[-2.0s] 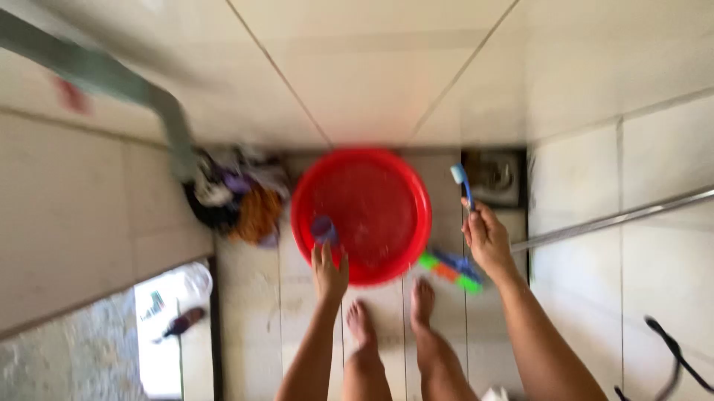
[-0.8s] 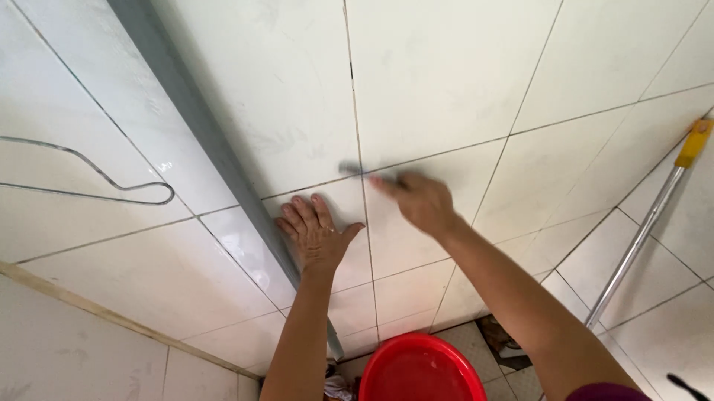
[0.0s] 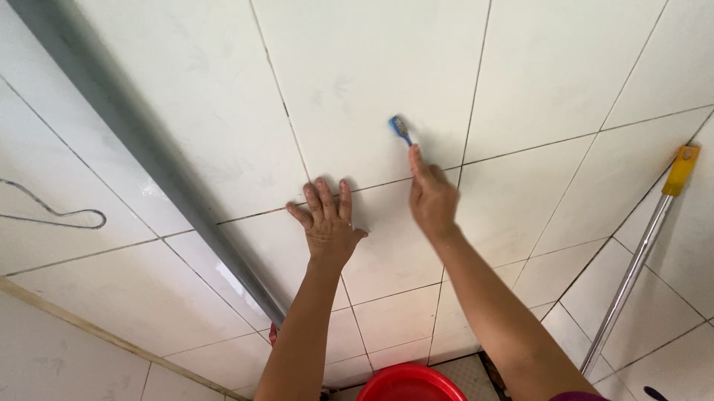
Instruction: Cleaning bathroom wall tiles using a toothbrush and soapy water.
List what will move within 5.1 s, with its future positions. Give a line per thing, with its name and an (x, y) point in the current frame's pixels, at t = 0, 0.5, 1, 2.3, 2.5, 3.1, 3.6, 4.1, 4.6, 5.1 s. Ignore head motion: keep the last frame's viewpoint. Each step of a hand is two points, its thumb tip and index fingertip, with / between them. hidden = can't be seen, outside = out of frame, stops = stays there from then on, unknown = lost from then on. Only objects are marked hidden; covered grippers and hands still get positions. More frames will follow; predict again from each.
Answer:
blue toothbrush: (408, 141) (387, 184) (435, 137) (442, 211) (424, 239) (493, 207) (511, 182) (388, 199) (406, 147) (383, 213)
left hand: (369, 235)/(342, 182) (374, 227)/(338, 178) (380, 231)/(348, 181) (384, 253)/(378, 214) (365, 250)/(369, 225) (446, 200)/(461, 180) (397, 252)/(388, 226) (378, 268)/(365, 234) (367, 273)/(356, 235) (380, 292)/(374, 246)
right hand: (416, 171)/(410, 147) (413, 194)/(406, 186) (448, 160)/(442, 145) (454, 222)/(443, 213) (446, 247)/(428, 238) (494, 231)/(499, 211) (497, 211)/(515, 190) (412, 213)/(406, 195) (418, 172)/(412, 149) (407, 217)/(390, 209)

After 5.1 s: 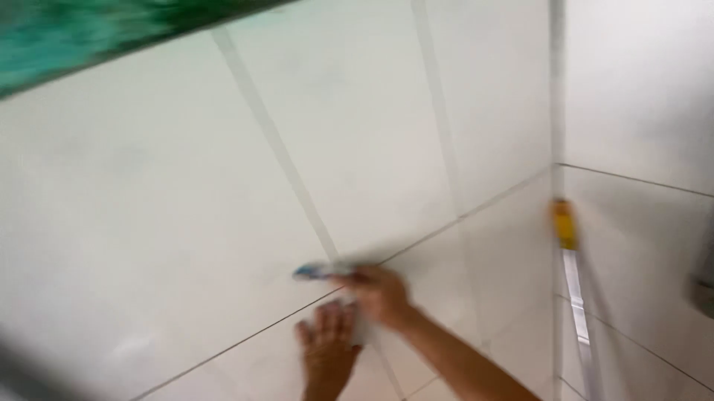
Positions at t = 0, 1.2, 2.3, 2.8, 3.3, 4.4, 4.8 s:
blue toothbrush: (331, 273) (377, 282) (401, 317) (408, 323) (414, 299) (350, 321) (333, 311)
left hand: (362, 354)/(348, 307) (342, 318)/(302, 272) (331, 345)/(305, 305) (329, 349)/(304, 312) (322, 350)/(302, 314) (348, 395)/(348, 393) (333, 353)/(326, 348)
right hand: (355, 274)/(336, 269) (395, 288)/(385, 285) (416, 320)/(408, 313) (421, 324)/(409, 317) (424, 309)/(416, 301) (371, 323)/(350, 317) (353, 306)/(332, 307)

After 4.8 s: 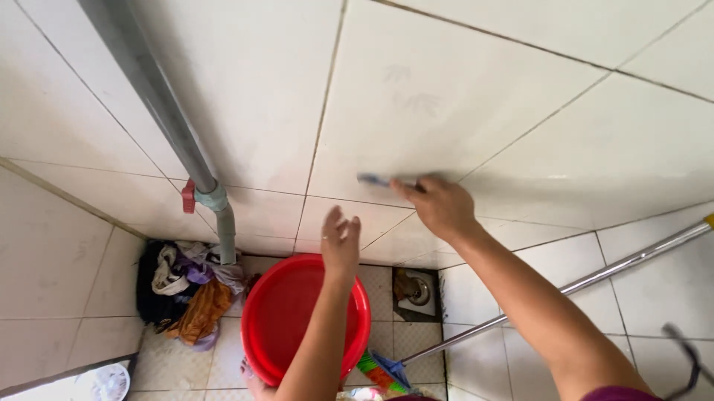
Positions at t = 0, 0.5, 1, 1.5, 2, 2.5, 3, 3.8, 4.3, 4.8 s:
blue toothbrush: (389, 183) (367, 151) (281, 90) (199, 26) outside outside (303, 114) (443, 215) (421, 234) (434, 256)
blue plastic cup: (348, 348) (348, 348) (348, 348) (348, 348) (348, 348) (348, 348) (348, 348) (348, 348) (348, 348) (373, 303)
left hand: (355, 219)/(336, 207) (320, 175)/(293, 166) (293, 168)/(244, 154) (270, 139)/(181, 120) (293, 140)/(187, 132) (296, 146)/(203, 138) (299, 217)/(279, 206) (327, 294)/(326, 293) (334, 304)/(335, 303) (360, 299)/(363, 293)
right hand: (419, 187)/(392, 179) (391, 160)/(370, 155) (305, 105)/(295, 101) (245, 46)/(204, 24) outside outside (319, 119)/(347, 107) (459, 229)/(454, 221) (430, 247)/(427, 243) (441, 264)/(438, 259)

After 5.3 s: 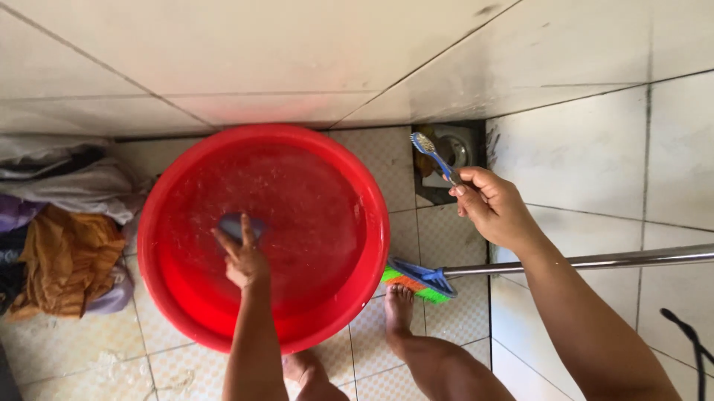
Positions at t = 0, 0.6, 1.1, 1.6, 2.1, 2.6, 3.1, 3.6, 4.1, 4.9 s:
blue toothbrush: (443, 167) (374, 182) (17, 398) outside outside outside outside outside outside outside
blue plastic cup: (240, 229) (213, 344) outside outside outside outside outside outside outside outside
left hand: (249, 251)/(239, 212) (261, 322)/(226, 279) outside outside outside outside outside outside outside outside
right hand: (459, 191)/(454, 179) (401, 214)/(381, 207) outside/(73, 389) outside outside outside outside outside outside outside

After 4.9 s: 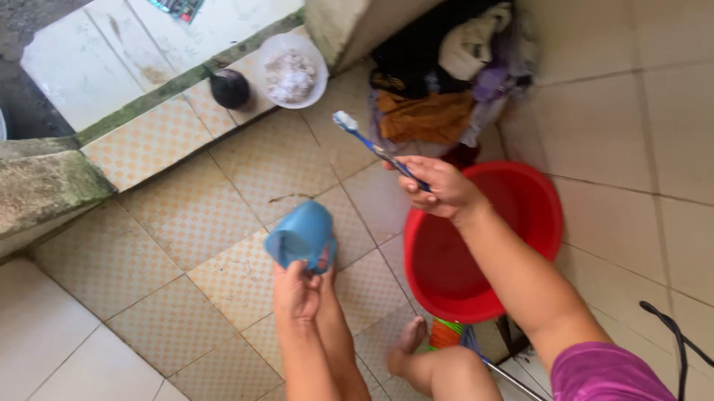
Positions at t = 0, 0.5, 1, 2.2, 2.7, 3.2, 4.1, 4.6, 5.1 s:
blue toothbrush: (379, 151) outside hidden hidden hidden hidden hidden hidden hidden
right hand: (412, 168)/(392, 167) outside unknown

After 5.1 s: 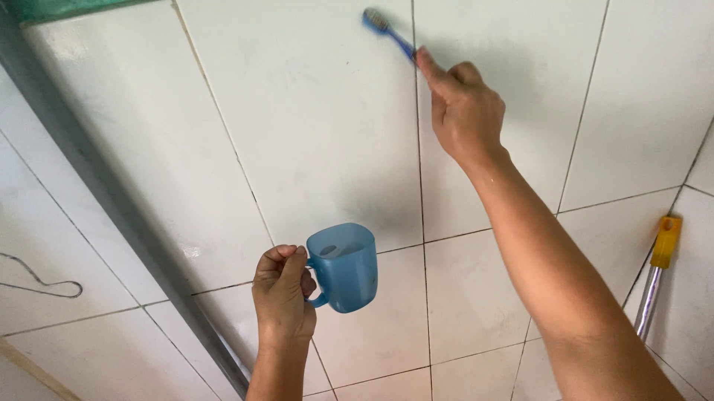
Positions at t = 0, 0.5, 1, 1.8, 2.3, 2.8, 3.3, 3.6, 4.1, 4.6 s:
blue toothbrush: (406, 49) (330, 87) (245, 87) (347, 127) (398, 301) (409, 340) (398, 277) (427, 239) (450, 268) (470, 301)
blue plastic cup: (343, 266) (321, 253) (259, 242) (283, 243) (358, 322) (380, 342) (377, 338) (368, 345) (381, 335) (383, 354)
left hand: (300, 248)/(293, 251) (273, 238)/(266, 242) (203, 235)/(199, 240) (238, 233)/(231, 238) (340, 298)/(339, 291) (357, 323)/(353, 318) (346, 330)/(338, 329) (338, 338)/(331, 338) (352, 332)/(343, 331) (354, 349)/(346, 346)
right hand: (431, 94)/(408, 67) (373, 114)/(346, 88) (304, 97)/(259, 76) (376, 153)/(362, 127) (430, 296)/(418, 299) (434, 334)/(427, 332) (421, 277)/(420, 269) (456, 241)/(449, 234) (472, 265)/(473, 263) (495, 295)/(487, 293)

